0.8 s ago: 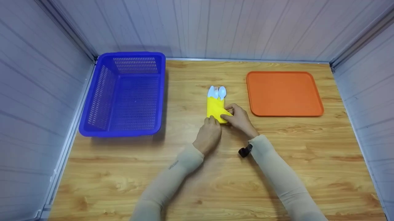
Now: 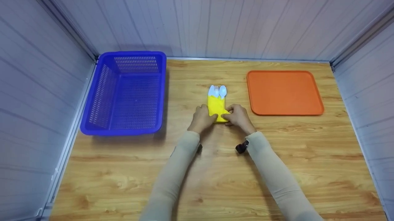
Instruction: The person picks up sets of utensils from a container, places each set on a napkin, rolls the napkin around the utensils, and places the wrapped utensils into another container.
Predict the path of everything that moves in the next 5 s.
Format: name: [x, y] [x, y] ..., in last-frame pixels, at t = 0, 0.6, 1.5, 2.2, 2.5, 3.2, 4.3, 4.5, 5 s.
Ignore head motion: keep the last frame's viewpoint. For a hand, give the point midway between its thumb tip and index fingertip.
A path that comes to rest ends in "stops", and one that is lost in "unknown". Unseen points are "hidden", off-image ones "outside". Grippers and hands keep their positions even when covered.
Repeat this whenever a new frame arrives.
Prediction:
yellow napkin-wrapped utensil set: [217, 104] [218, 104] [218, 100] [217, 98] [217, 99] [221, 96] [226, 99] stops
left hand: [210, 111] [215, 112] [215, 110] [219, 110] [220, 110] [221, 107] [224, 111] stops
right hand: [221, 113] [223, 112] [224, 111] [230, 109] [228, 108] [229, 107] [232, 115] [231, 115] [229, 116]

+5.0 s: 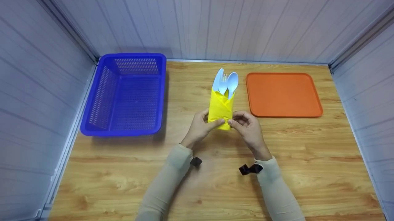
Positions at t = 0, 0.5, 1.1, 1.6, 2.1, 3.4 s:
yellow napkin-wrapped utensil set: [222, 101] [219, 99] [158, 64] [144, 79] [150, 90] [152, 93]
left hand: [221, 113] [216, 110] [157, 79] [142, 88] [146, 99] [146, 100]

